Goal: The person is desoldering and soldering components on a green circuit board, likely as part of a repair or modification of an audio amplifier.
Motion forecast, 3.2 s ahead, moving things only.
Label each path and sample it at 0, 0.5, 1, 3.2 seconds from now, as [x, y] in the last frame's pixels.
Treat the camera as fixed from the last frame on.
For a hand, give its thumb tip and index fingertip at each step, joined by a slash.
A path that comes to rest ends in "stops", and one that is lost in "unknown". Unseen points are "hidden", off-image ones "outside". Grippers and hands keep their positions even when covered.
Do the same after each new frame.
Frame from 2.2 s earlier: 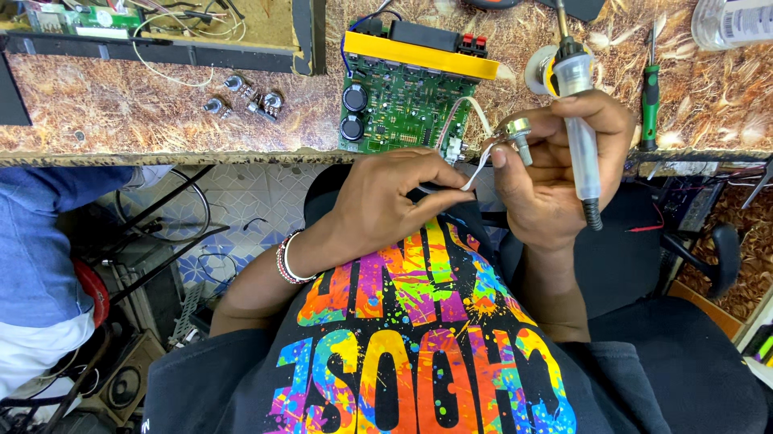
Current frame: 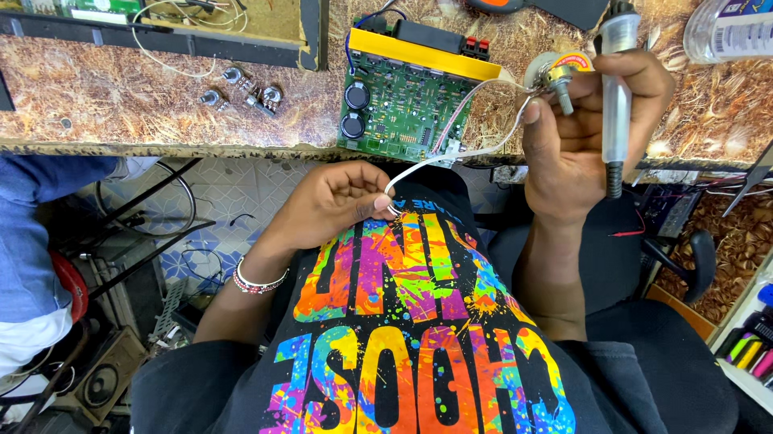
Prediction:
soldering iron with clear handle: [617, 84] [616, 84] [619, 88] [537, 173]
metal potentiometer with white wires: [557, 82] [555, 77] [556, 55] [492, 53]
left hand: [238, 164]/[245, 177] [240, 164]/[247, 179] [253, 151]/[260, 166] [297, 135]/[305, 152]
right hand: [723, 78]/[712, 96] [723, 73]/[712, 91] [725, 82]/[715, 101] [569, 162]/[563, 174]

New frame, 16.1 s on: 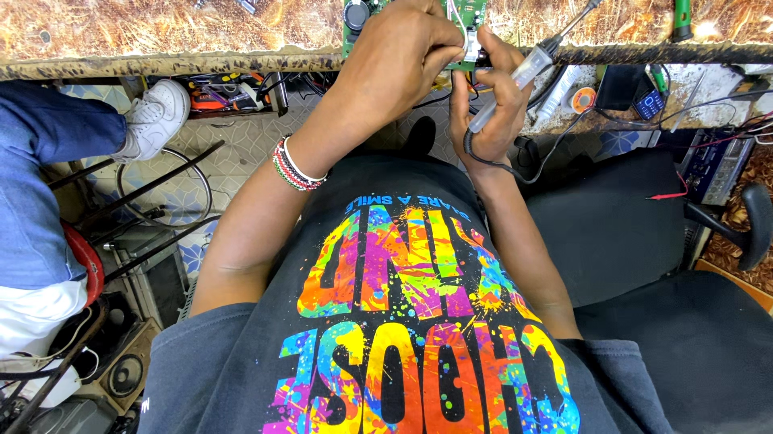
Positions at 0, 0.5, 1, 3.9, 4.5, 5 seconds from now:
soldering iron with clear handle: hidden [540, 61] [539, 50] [628, 113] [552, 81] [630, 45]
green circuit board with yellow heatsink: [417, 10] [417, 10] [417, 10] [417, 10] [440, 6] outside
metal potentiometer with white wires: [458, 19] [456, 19] [453, 18] [472, 28] outside outside

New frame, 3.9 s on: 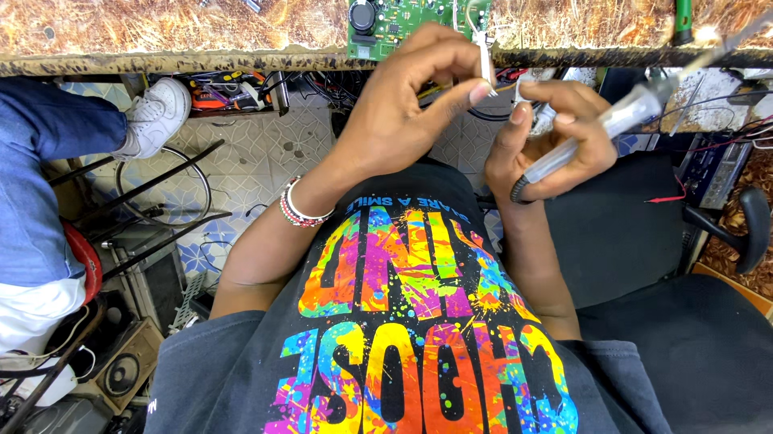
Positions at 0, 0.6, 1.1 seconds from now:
soldering iron with clear handle: [628, 115] [553, 83] [631, 47]
green circuit board with yellow heatsink: [413, 14] [443, 5] outside
metal potentiometer with white wires: [475, 27] outside outside
left hand: [296, 46]/[304, 64] [249, 11]/[257, 29] [303, 51]/[318, 68]
right hand: [654, 98]/[646, 113] [576, 72]/[571, 84] [675, 17]/[678, 34]

